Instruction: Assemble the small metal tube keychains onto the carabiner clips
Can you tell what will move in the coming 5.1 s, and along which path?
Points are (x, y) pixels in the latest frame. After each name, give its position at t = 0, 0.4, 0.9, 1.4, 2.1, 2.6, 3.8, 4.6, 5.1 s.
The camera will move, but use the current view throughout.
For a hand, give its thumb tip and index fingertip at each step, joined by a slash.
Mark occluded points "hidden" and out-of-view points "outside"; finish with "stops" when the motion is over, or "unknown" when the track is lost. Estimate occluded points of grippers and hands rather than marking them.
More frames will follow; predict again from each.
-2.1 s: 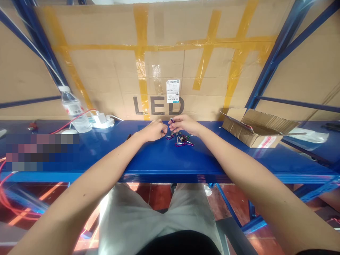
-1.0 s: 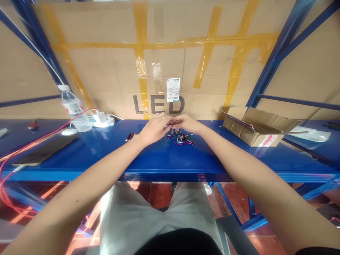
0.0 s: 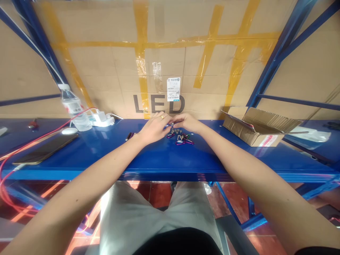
purple metal tube: (172, 124) (168, 132) (169, 129) (170, 128) (169, 126) (168, 124) (170, 125) hidden hidden
left hand: (170, 125)/(172, 124) (160, 136)/(161, 137) (161, 139)/(163, 139) (161, 138)/(163, 139) (162, 129)/(165, 129) (165, 123)/(165, 123) (171, 125)/(170, 123) (164, 128)/(172, 128) (163, 128)/(173, 130)
right hand: (173, 128)/(169, 123) (170, 132)/(164, 134) (173, 129)/(167, 131) (174, 128)/(168, 129) (172, 128)/(167, 127) (171, 127)/(167, 126) (170, 130)/(167, 126) stops

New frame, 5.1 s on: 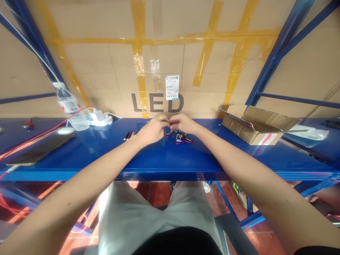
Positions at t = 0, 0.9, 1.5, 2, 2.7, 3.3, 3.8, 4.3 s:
left hand: (162, 127)/(172, 129) (162, 130)/(160, 133) (160, 131)/(163, 133) (161, 131)/(164, 132) (159, 135)/(163, 134) (160, 138)/(161, 135) (157, 137)/(160, 138) (165, 127)/(167, 127)

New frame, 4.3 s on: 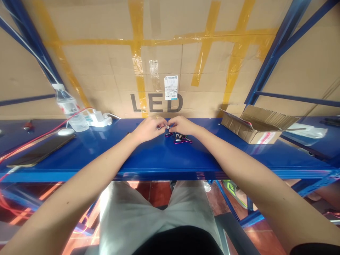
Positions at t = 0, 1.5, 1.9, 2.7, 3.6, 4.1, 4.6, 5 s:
left hand: (164, 127)/(166, 127) (164, 130)/(168, 132) (160, 126)/(162, 125) (162, 132)/(162, 133) (161, 129)/(163, 129) (167, 125)/(170, 126) (165, 124)/(168, 124) (161, 128)/(164, 130)

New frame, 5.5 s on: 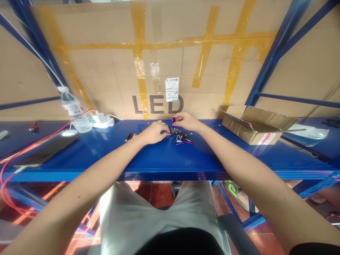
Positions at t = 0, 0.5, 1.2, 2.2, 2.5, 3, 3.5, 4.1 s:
purple metal tube: (174, 121) (175, 120) (165, 124) (166, 122) stops
left hand: (167, 132)/(169, 134) (167, 130)/(168, 133) (163, 121)/(162, 122) (164, 122)/(163, 123) (165, 122)/(164, 124) stops
right hand: (172, 125)/(172, 123) (174, 125)/(175, 123) (167, 129)/(165, 127) (167, 121)/(167, 125) (166, 124)/(169, 125) (166, 125)/(169, 121) (168, 123)/(168, 128) (167, 125)/(169, 125)

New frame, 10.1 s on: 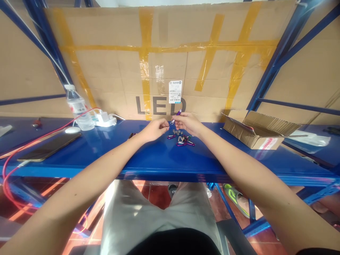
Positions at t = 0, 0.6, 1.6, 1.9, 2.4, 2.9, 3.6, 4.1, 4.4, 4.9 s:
purple metal tube: (177, 115) (174, 125) hidden hidden hidden hidden hidden hidden hidden hidden
purple metal tube: (172, 137) (172, 137) (171, 133) (170, 130) (171, 128) (172, 125) (172, 128) (170, 122) (170, 122) (171, 125)
right hand: (170, 117)/(173, 119) (174, 130)/(178, 130) (175, 133)/(175, 132) (172, 134)/(171, 134) (166, 136)/(165, 134) (166, 129)/(168, 133) (170, 132)/(172, 132) (171, 125)/(171, 123) (171, 124)/(171, 125) (175, 124)/(173, 126)

